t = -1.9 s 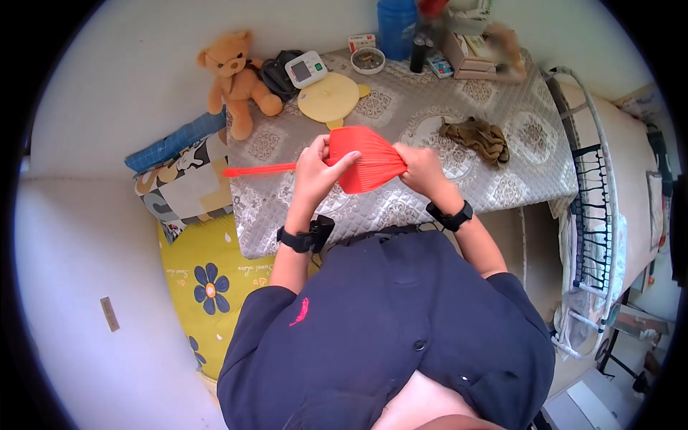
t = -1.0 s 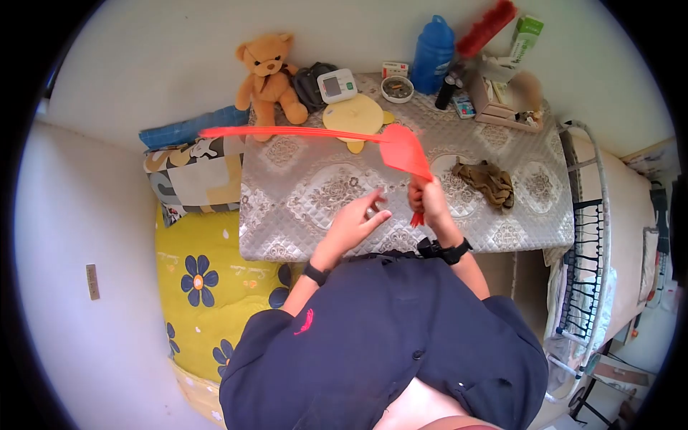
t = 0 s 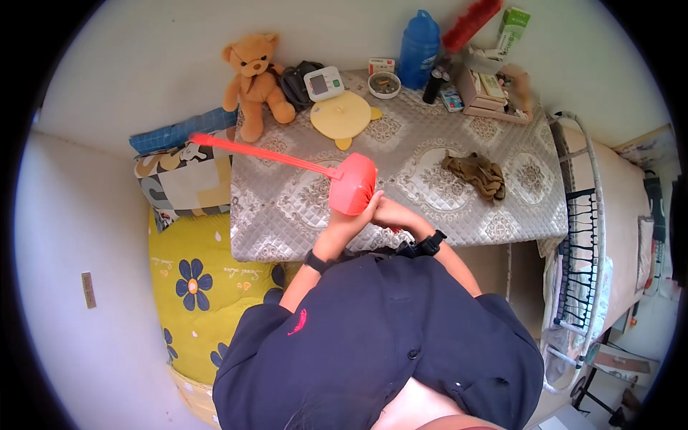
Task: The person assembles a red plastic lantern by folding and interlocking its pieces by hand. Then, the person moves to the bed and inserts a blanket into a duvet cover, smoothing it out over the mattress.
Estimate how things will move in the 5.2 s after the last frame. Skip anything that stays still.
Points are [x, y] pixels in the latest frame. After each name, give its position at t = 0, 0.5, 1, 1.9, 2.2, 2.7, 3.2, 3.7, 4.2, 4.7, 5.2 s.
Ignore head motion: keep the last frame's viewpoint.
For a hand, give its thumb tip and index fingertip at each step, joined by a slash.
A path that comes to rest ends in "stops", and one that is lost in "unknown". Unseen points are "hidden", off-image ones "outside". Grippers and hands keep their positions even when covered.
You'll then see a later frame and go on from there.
red plastic fly swatter: [350, 178] [358, 169] [379, 156] [386, 159] [383, 163] [379, 175] [379, 188] [389, 190] [396, 184] [398, 194] [415, 170]
left hand: [381, 193]/[373, 181] [380, 199]/[381, 190] [374, 186]/[375, 178] [376, 186]/[378, 184] [374, 189]/[372, 183] [370, 199]/[358, 201] [369, 213]/[358, 216] [340, 225]/[344, 229] [366, 202]/[366, 199] [389, 206]/[395, 207] [410, 195]/[411, 188]
right hand: [365, 211]/[365, 217] [387, 189]/[382, 173] [386, 171]/[390, 150] [388, 179]/[396, 154] [394, 183]/[391, 171] [391, 190]/[399, 180] [392, 201]/[396, 194] [412, 218]/[407, 214] [411, 207]/[413, 201] [409, 216]/[408, 203] [438, 181]/[436, 163]

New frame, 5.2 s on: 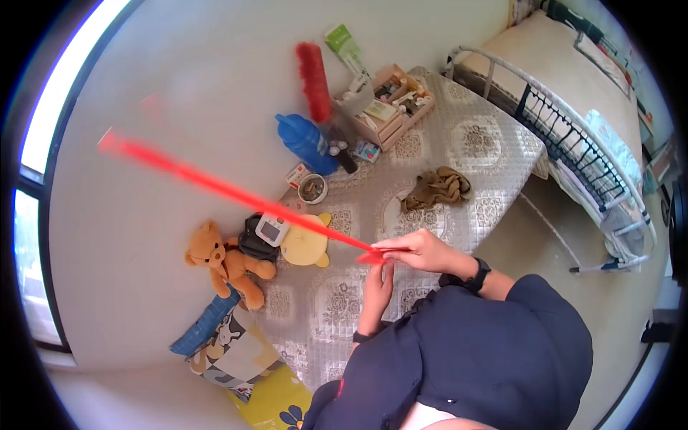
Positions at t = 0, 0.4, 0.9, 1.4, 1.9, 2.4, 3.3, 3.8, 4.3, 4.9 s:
red plastic fly swatter: [374, 254] [383, 272] [392, 251] [377, 264] [376, 266] [374, 285] [278, 387] [273, 369] [314, 355] [393, 247]
left hand: [391, 268]/[389, 260] [408, 297]/[407, 285] [410, 261]/[386, 245] [413, 251]/[389, 231] [408, 260]/[384, 236] [359, 322]/[349, 318] [289, 413]/[293, 416] [273, 388]/[268, 386] [286, 370]/[279, 368] [367, 286]/[358, 292]
right hand: [390, 257]/[377, 246] [401, 286]/[385, 269] [400, 242]/[392, 223] [399, 238]/[390, 222] [392, 237]/[386, 221] [393, 262]/[391, 244] [294, 389]/[280, 382] [282, 391]/[262, 376] [360, 320]/[346, 314] [509, 213]/[502, 208]

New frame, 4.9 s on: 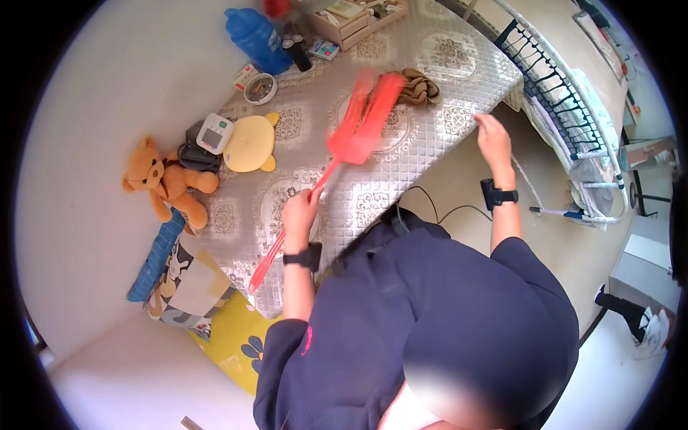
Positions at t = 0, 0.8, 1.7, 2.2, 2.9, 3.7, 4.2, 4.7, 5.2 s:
red plastic fly swatter: [348, 146] [357, 105] [423, 120] [449, 52] [472, 33] [548, 104] [555, 121] [568, 133] [563, 96]
crumpled brown cloth: [417, 87] [417, 87] [417, 87] [417, 87] [417, 87] [417, 87] [424, 81] [493, 62] [484, 63]
left hand: [318, 189]/[308, 197] [327, 159]/[322, 165] [361, 191]/[350, 198] [376, 168]/[369, 172] [396, 179]/[400, 177] [417, 134]/[410, 115] [431, 87]/[419, 75] [491, 67]/[485, 56] [485, 68]/[482, 57]
right hand: [484, 123]/[476, 115] [398, 150]/[394, 150] [406, 123]/[394, 134] [433, 76]/[417, 94] [526, 97]/[531, 123] [554, 165]/[545, 168] [548, 165]/[550, 159] [557, 172]/[557, 169] [556, 127]/[556, 125]

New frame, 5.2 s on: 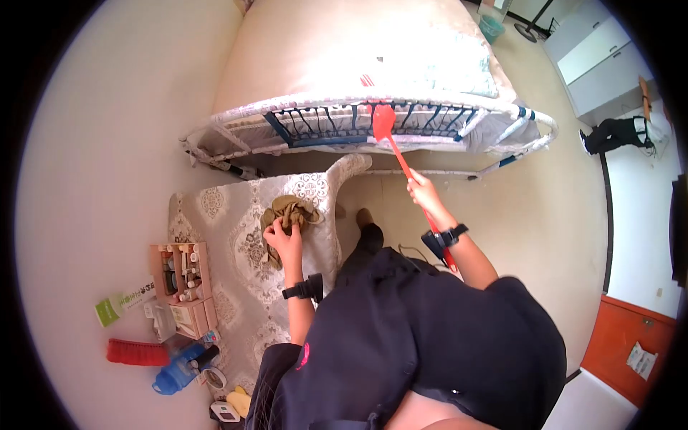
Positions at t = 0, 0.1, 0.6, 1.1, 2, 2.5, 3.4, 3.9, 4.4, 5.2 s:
red plastic fly swatter: [384, 124] [381, 123] [439, 107] [477, 115] [461, 123] [445, 119] [438, 114] [482, 127] [523, 140] [523, 82]
crumpled brown cloth: [288, 216] [288, 216] [289, 215] [271, 225] stops
left hand: [293, 224]/[280, 217] [294, 225]/[280, 218] [289, 228]/[277, 221] [263, 238]/[248, 235] [419, 163]/[417, 131] [453, 103]/[436, 86] [450, 85]/[431, 98] [496, 95]/[481, 106] [540, 114]/[529, 115] [411, 66]/[402, 68]
right hand: [409, 180]/[407, 168] [404, 175]/[401, 164] [461, 196]/[456, 181] [477, 188]/[471, 178] [470, 188]/[463, 181] [454, 179]/[449, 176] [463, 157]/[459, 153] [490, 164]/[486, 166] [518, 178]/[512, 181] [558, 130]/[559, 129]

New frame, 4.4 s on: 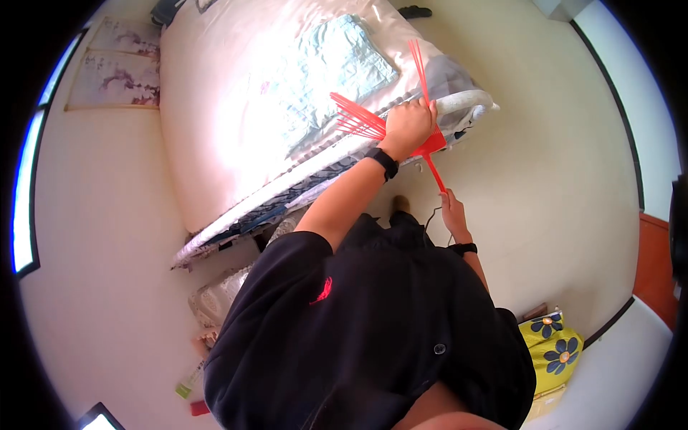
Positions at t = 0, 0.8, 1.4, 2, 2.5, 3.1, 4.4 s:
red plastic fly swatter: [428, 145] [366, 90] [242, 13] outside [272, 81] [298, 81] [200, 109]
left hand: [431, 105]/[418, 111] [242, 171]/[243, 168] [222, 203]/[228, 212] [222, 203]/[225, 211] [221, 203]/[225, 210] [221, 204]/[227, 210] [206, 193]/[172, 191]
right hand: [442, 192]/[440, 193] [449, 140]/[454, 132] [331, 25]/[328, 20] outside/[208, 4] [303, 48]/[313, 50] [334, 72]/[341, 69] [242, 62]/[244, 59]

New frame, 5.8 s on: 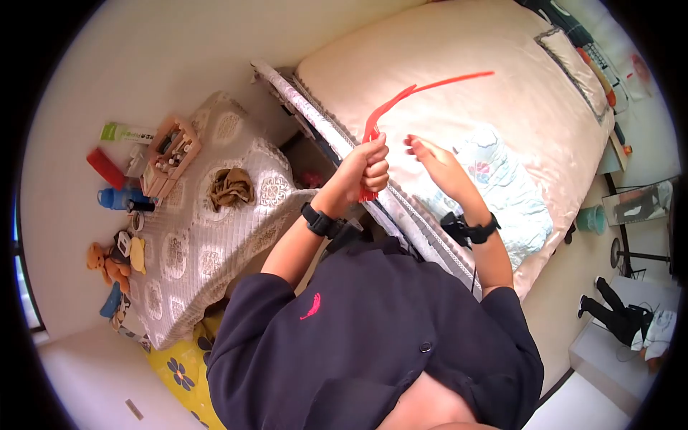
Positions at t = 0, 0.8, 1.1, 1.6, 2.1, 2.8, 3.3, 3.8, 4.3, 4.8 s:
red plastic fly swatter: [387, 107] [401, 160] [400, 147] [348, 149] [246, 190] [192, 270] [186, 278] [180, 281] [176, 277] [182, 273]
left hand: [379, 131]/[364, 160] [402, 179]/[406, 169] [398, 173]/[403, 170] [357, 176]/[361, 173] [258, 216]/[262, 210] [203, 287]/[201, 285] [199, 289]/[201, 287] [191, 293]/[196, 287] [190, 288]/[198, 280] [200, 279]/[208, 285]
right hand: [415, 142]/[408, 139] [407, 173]/[402, 163] [412, 169]/[406, 166] [365, 185]/[363, 177] [262, 217]/[264, 223] [203, 273]/[210, 274] [202, 273]/[200, 272] [188, 266]/[193, 277] [185, 269]/[195, 276] [196, 273]/[208, 262]

